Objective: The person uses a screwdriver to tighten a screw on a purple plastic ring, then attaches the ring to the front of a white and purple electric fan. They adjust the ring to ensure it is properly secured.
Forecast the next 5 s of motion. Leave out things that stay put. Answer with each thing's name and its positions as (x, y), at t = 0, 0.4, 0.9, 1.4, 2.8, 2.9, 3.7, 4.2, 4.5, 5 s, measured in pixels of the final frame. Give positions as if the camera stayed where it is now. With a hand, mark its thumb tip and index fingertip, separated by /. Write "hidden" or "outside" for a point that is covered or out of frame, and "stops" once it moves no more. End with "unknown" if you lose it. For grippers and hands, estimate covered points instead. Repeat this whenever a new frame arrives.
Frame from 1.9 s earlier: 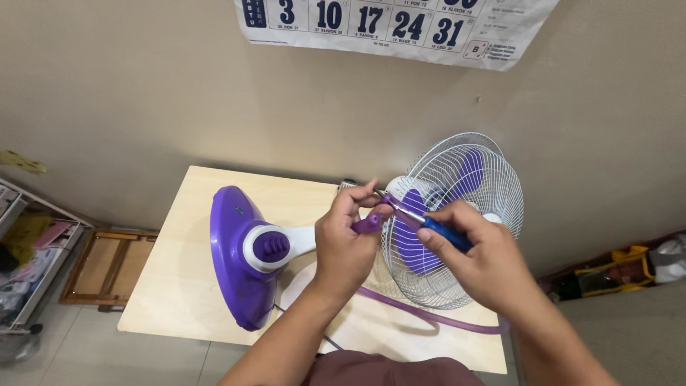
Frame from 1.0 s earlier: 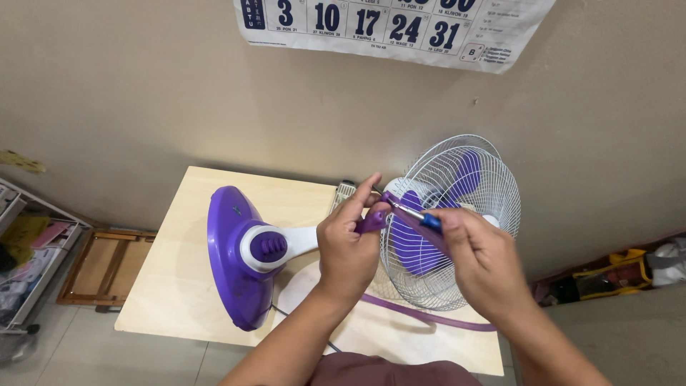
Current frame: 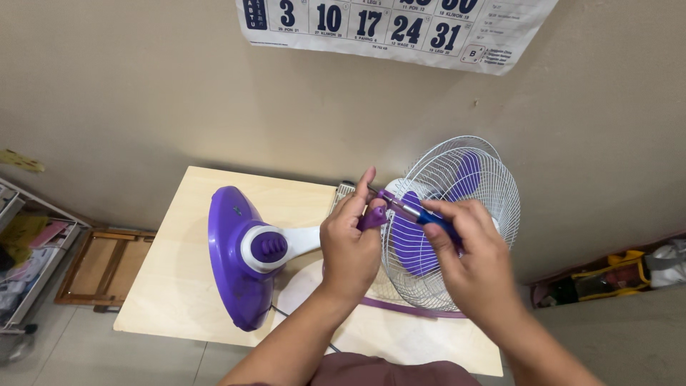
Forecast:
purple plastic ring: (418, 311) (415, 314) (412, 313) (423, 324) (421, 316) (421, 315) (422, 315) (424, 315) (429, 318) (424, 315)
left hand: (380, 208)/(372, 169) (376, 215)/(369, 168) (381, 210)/(369, 172) (380, 206)/(358, 180) (387, 202)/(370, 190) (387, 202)/(370, 192) (384, 204)/(371, 193) (382, 204)/(374, 191) (380, 204)/(372, 192) (382, 200)/(379, 196)

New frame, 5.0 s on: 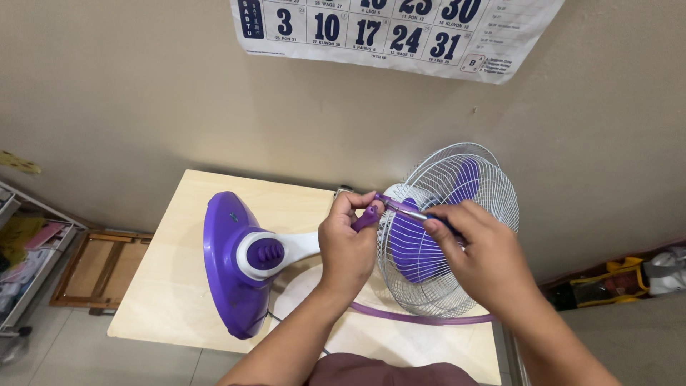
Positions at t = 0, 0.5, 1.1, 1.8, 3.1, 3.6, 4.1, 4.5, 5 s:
blue-handled screwdriver: (431, 218) (426, 217) (416, 226) (386, 243) (412, 248) (419, 240) (420, 234) (416, 231) (412, 234)
purple plastic ring: (422, 320) (427, 326) (428, 326) (423, 342) (423, 320) stops
left hand: (380, 204)/(378, 199) (383, 213)/(388, 200) (382, 216)/(385, 205) (369, 217)/(372, 205) (393, 229)/(391, 211) (385, 229)/(387, 215) (388, 228)/(389, 213) (387, 226)/(388, 212) (386, 219)/(386, 209)
right hand: (427, 225)/(431, 214) (421, 223)/(427, 213) (398, 230)/(402, 206) (382, 233)/(389, 221) (402, 229)/(404, 219) (402, 233)/(404, 218) (405, 232)/(405, 214) (404, 229)/(405, 211) (404, 228)/(402, 209)

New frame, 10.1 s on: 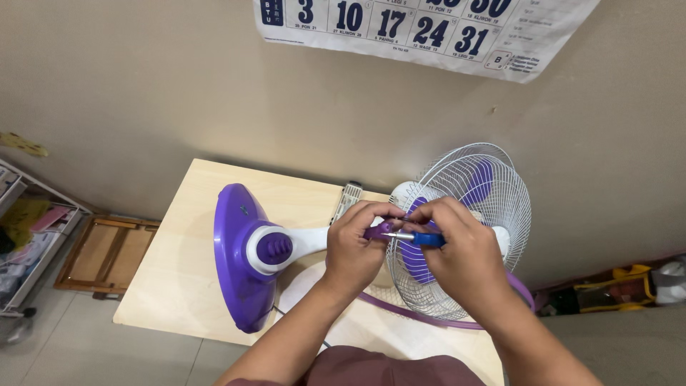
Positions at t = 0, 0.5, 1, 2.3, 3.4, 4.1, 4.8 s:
right hand: (412, 227)/(418, 215) (421, 232)/(422, 210) (422, 233)/(423, 209) (422, 229)/(421, 215) (415, 224)/(423, 217) (419, 237)/(419, 209) (428, 234)/(416, 220)

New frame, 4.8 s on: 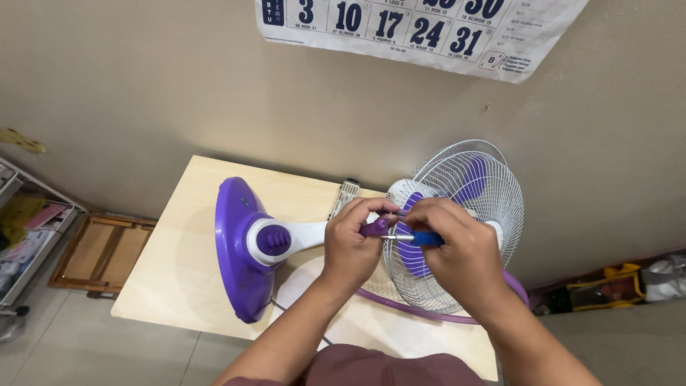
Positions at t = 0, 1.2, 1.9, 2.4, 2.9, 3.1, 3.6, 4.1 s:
right hand: (424, 227)/(412, 214) (415, 229)/(417, 203) (410, 218)/(416, 211) (412, 218)/(412, 210) (414, 225)/(414, 203) (415, 219)/(414, 209) stops

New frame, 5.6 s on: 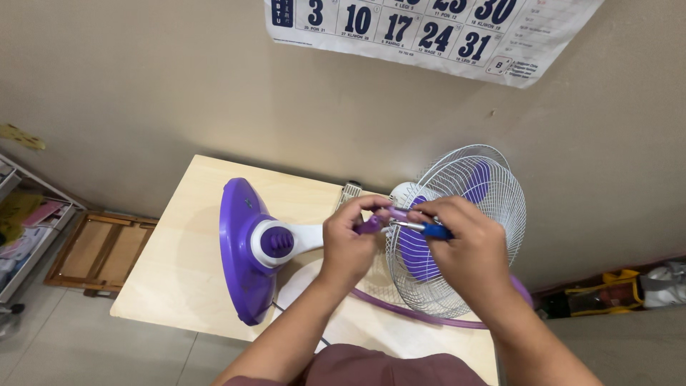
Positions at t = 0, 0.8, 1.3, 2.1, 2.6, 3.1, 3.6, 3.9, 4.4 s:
blue-handled screwdriver: (431, 229) (454, 200) (401, 216) (390, 216) (390, 207) (396, 207) (377, 210) stops
purple plastic ring: (431, 320) (401, 239) (455, 277) (456, 280) (455, 276) (455, 277) (457, 272) stops
left hand: (386, 217)/(386, 205) (361, 232)/(362, 223) (367, 240)/(374, 230) (367, 240)/(372, 228) (358, 230)/(367, 225) (361, 230)/(374, 227) (363, 228)/(369, 231) (365, 228)/(372, 235) (369, 235)/(374, 232)
right hand: (418, 220)/(418, 208) (431, 214)/(423, 213) (382, 228)/(381, 229) (374, 233)/(373, 235) (373, 221)/(369, 226) (376, 222)/(378, 225) (374, 228)/(373, 222) (372, 225)/(370, 219) (378, 232)/(376, 223)

